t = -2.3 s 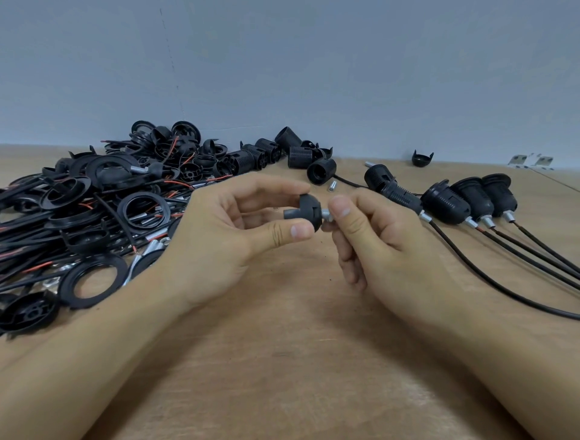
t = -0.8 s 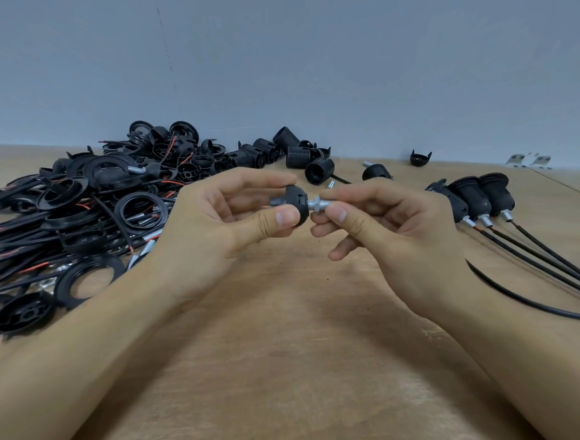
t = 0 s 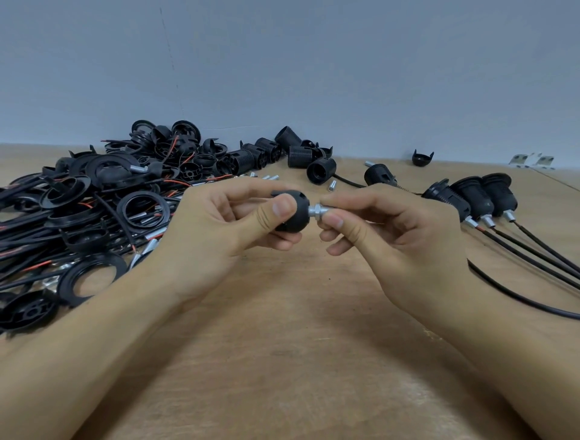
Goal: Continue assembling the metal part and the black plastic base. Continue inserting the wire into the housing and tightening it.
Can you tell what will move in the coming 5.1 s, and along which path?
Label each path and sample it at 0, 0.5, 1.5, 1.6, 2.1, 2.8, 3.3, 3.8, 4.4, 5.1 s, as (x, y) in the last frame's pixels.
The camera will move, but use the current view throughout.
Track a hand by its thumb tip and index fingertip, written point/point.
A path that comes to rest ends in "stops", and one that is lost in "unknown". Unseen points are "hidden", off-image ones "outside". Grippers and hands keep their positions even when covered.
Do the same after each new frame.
black plastic socket cap: (294, 211) (295, 220) (306, 212) (308, 214) (311, 219) (308, 221) (336, 204) (332, 207) (327, 212) (336, 197)
threaded metal tube with nut: (318, 210) (319, 217) (325, 213) (332, 216) (331, 223) (323, 226) (352, 208) (348, 211) (343, 217) (349, 206)
left hand: (289, 199)/(299, 188) (286, 199)/(304, 210) (308, 229)/(306, 188) (311, 232)/(308, 189) (313, 239)/(313, 196) (312, 241)/(307, 201) (268, 221)/(279, 194) (163, 190)/(172, 163) (178, 209)/(192, 183) (216, 131)/(246, 121)
right hand: (329, 214)/(320, 201) (328, 219)/(321, 213) (338, 193)/(336, 230) (342, 185)/(342, 252) (333, 190)/(339, 246) (329, 199)/(328, 252) (349, 192)/(359, 237) (345, 192)/(346, 237) (341, 196)/(343, 240) (351, 187)/(342, 226)

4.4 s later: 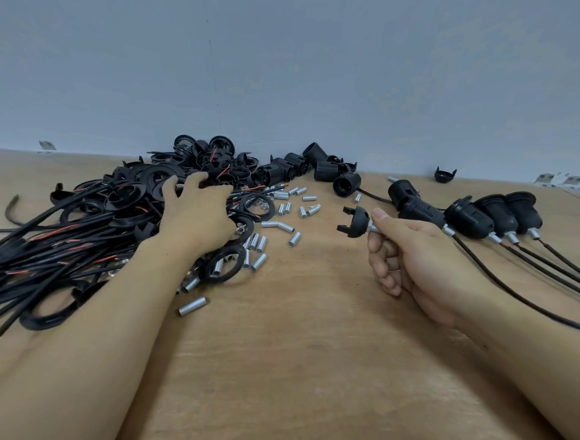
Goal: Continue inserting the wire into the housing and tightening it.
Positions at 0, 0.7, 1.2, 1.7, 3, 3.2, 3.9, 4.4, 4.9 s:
black plastic socket cap: (357, 222) (366, 209) (377, 198) (417, 173) (365, 214) (367, 212) (359, 218) stops
threaded metal tube with nut: (372, 227) (378, 217) (392, 213) (427, 189) hidden hidden hidden (373, 231) (374, 230)
black cable with red and black leads: hidden (276, 152) (285, 157) (374, 178) (241, 186) (237, 200) (236, 196) (228, 195) (232, 203)
left hand: (218, 215)/(230, 192) (266, 149)/(292, 141) (286, 144)/(300, 145) (343, 196)/(371, 209) (329, 178)/(336, 192) (334, 189)/(341, 195) (327, 183)/(332, 190) (325, 180)/(330, 190) (331, 187)/(336, 197)
right hand: (371, 208)/(371, 248) (380, 200)/(372, 235) (394, 199)/(383, 232) (427, 177)/(415, 201) (375, 220)/(371, 237) (376, 220)/(369, 236) (370, 222)/(368, 245) (369, 220)/(371, 246) (369, 219)/(374, 245)

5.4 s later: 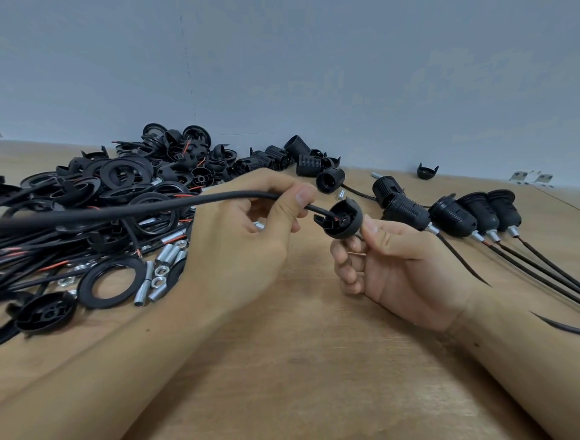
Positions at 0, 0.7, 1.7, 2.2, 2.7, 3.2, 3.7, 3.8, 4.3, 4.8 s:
black plastic socket cap: (343, 220) (328, 216) (337, 215) (338, 213) (333, 222) (338, 219) (331, 221) (334, 218) (326, 228) (334, 225)
threaded metal tube with nut: (359, 236) (344, 225) (350, 223) (349, 223) (348, 225) (347, 227) (345, 229) (345, 229) (342, 232) (350, 231)
black cable with red and black leads: hidden hidden hidden (218, 202) (187, 174) (195, 166) (197, 193) (202, 191) (232, 182) (261, 180)
left hand: (312, 179)/(315, 195) (325, 187)/(319, 204) unknown
right hand: (352, 221)/(359, 251) (341, 228)/(332, 236) (347, 222)/(341, 241) (347, 222)/(338, 240) (346, 239)/(333, 240) (347, 238)/(338, 245) (349, 233)/(336, 243) (348, 229)/(336, 242) (348, 238)/(333, 244) (347, 234)/(342, 240)

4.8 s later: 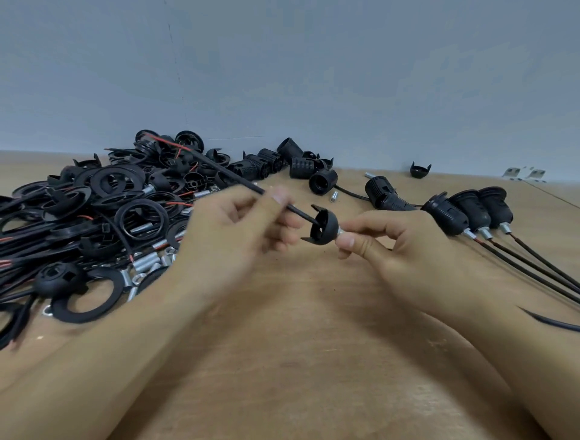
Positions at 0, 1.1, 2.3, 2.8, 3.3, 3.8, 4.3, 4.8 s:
black plastic socket cap: (324, 228) (345, 285) (381, 266) (388, 268) (373, 283) (376, 290) (363, 291) (365, 294)
threaded metal tube with nut: (340, 233) hidden (399, 287) (403, 285) hidden hidden hidden hidden
black cable with red and black leads: (249, 185) (320, 250) (381, 245) (385, 238) (377, 242) (379, 244) (377, 258) (373, 250)
black threaded socket body: (323, 181) (323, 181) hidden (294, 221) (301, 240) (303, 241) stops
left hand: (283, 195)/(293, 208) (309, 233)/(312, 241) (334, 178)/(326, 168) (290, 206)/(319, 216) (307, 205)/(317, 240) (307, 209)/(311, 238) (308, 212)/(307, 244) (309, 210)/(317, 244)
right hand: (337, 236)/(331, 243) (318, 257)/(316, 260) (361, 201)/(359, 216) (356, 197)/(355, 204) (332, 221)/(330, 232) (330, 225)/(344, 247) (320, 233)/(325, 244) (339, 217)/(336, 231)

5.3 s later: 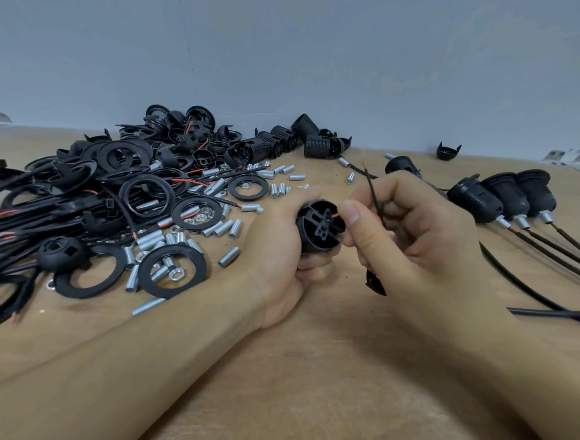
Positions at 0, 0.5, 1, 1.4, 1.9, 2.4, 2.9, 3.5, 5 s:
black plastic socket cap: (375, 283) (367, 291) (377, 283) (412, 246) (404, 248) (402, 245) hidden hidden (365, 226)
black cable with red and black leads: (385, 236) (377, 252) (382, 239) (397, 237) (391, 236) (394, 236) (394, 242) (385, 252) (434, 273)
black threaded socket body: (319, 226) (316, 232) (309, 221) (312, 223) (315, 224) (318, 225) (319, 225) (317, 223) (321, 212)
left hand: (320, 192)/(326, 227) (320, 197)/(325, 236) (312, 192)/(327, 224) (316, 198)/(330, 227) (318, 196)/(325, 227) (317, 204)/(327, 229) (316, 199)/(328, 228) (306, 189)/(318, 220) (342, 174)/(337, 195)
right hand: (339, 207)/(344, 219) (332, 224)/(343, 235) (345, 205)/(328, 217) (345, 210)/(341, 217) (348, 214)/(343, 225) (353, 212)/(349, 223) (353, 213)/(351, 224) (340, 218)/(339, 227) (376, 231)/(347, 207)

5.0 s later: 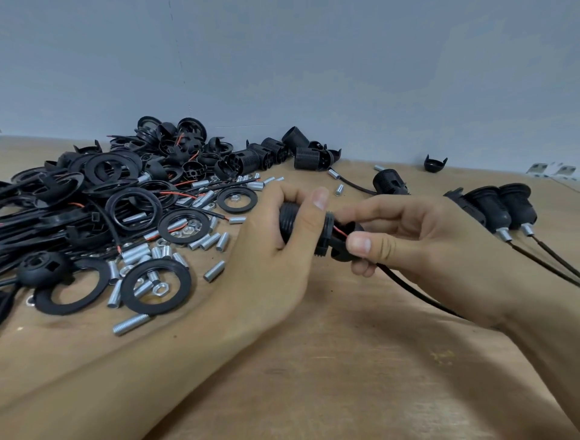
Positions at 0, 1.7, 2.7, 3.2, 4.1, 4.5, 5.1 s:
black plastic socket cap: (346, 242) (335, 251) (339, 247) (359, 213) (356, 232) (359, 244) (347, 240)
threaded metal tube with nut: hidden hidden (359, 259) (378, 223) (381, 240) (382, 249) hidden
black cable with red and black leads: (412, 290) (520, 326) (375, 269) (400, 239) (399, 247) (407, 261) outside
black threaded socket body: (304, 228) (308, 250) (309, 240) (327, 207) (324, 232) (325, 242) (312, 235)
black plastic shade ring: (184, 226) (184, 226) (255, 214) (298, 206) (299, 233) (293, 239) (284, 231)
left hand: (324, 191)/(320, 211) (276, 175)/(324, 188) (211, 215)/(190, 198) (290, 178)/(307, 177) (298, 201)/(311, 220) (293, 200)/(301, 225) (292, 201)/(309, 213)
right hand: (356, 248)/(330, 223) (308, 266)/(318, 220) (318, 265)/(324, 253) (335, 231)/(332, 189) (347, 253)/(335, 204) (338, 271)/(337, 238) (352, 236)/(333, 199)

